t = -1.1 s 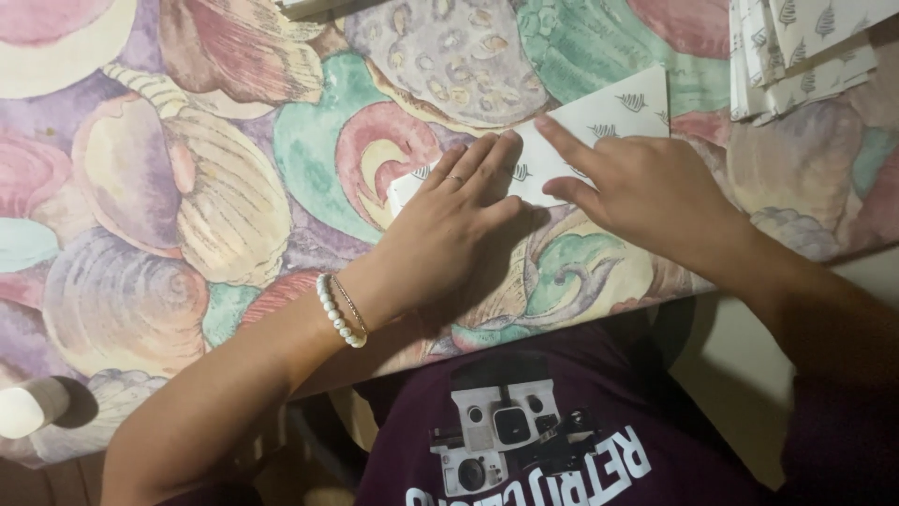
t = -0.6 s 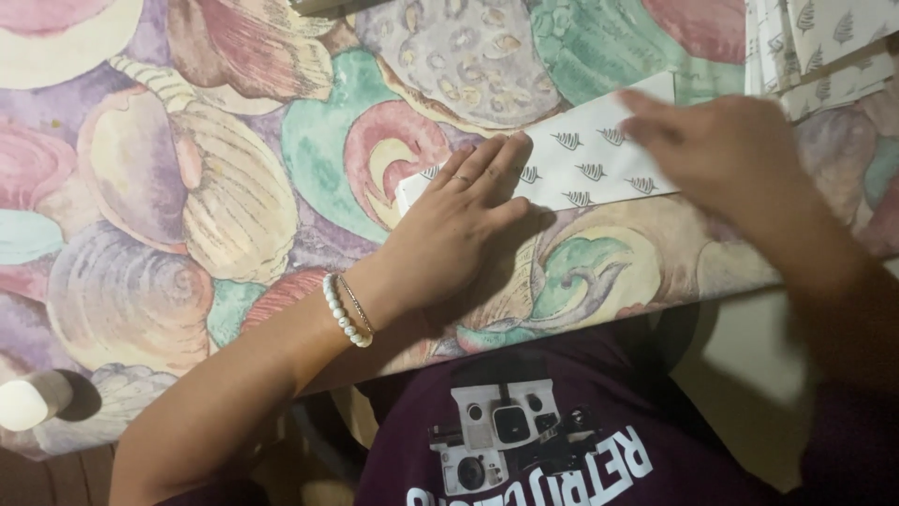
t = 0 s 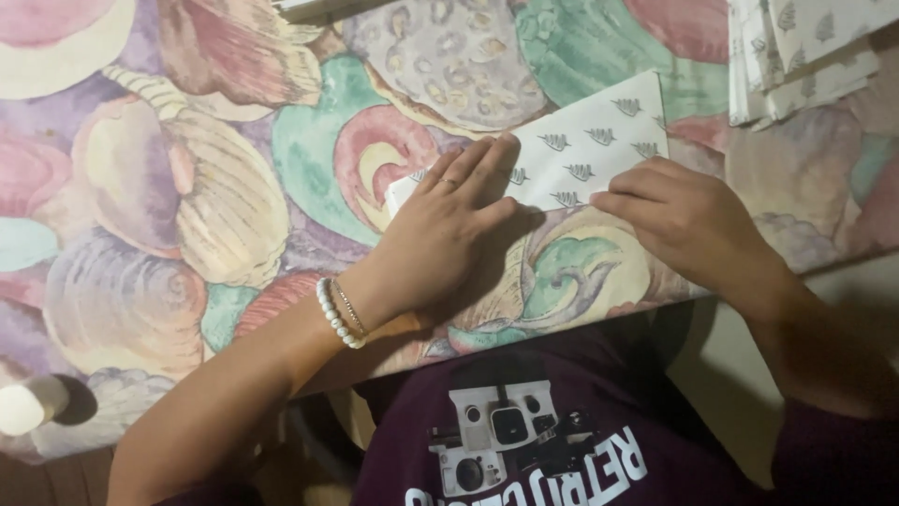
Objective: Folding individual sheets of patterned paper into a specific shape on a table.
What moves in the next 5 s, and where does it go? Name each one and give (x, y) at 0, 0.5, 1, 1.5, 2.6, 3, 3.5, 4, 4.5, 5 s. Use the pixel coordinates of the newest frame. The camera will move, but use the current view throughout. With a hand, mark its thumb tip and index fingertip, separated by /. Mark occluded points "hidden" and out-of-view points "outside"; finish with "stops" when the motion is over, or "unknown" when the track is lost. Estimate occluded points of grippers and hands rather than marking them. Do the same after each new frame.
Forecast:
folded white paper with leaf pattern: (548, 166) (544, 166) (547, 164) (551, 160) (548, 166) (547, 167) (540, 166) (539, 165) (535, 171) (529, 176)
left hand: (515, 229)/(525, 213) (481, 233)/(508, 193) (514, 233)/(522, 220) (540, 223)/(548, 187) (504, 204)/(514, 149) (461, 288)/(477, 217) (480, 247)/(472, 218) (480, 224)/(476, 204) (471, 235)/(463, 217) (389, 265)/(433, 187)
right hand: (626, 205)/(596, 198) (611, 205)/(593, 189) (640, 206)/(618, 195) (642, 204)/(619, 195) (642, 118)/(643, 80) (623, 137)/(648, 77) (592, 203)/(583, 201) (604, 211)/(594, 133) (603, 156)/(610, 96) (560, 150)/(542, 104)

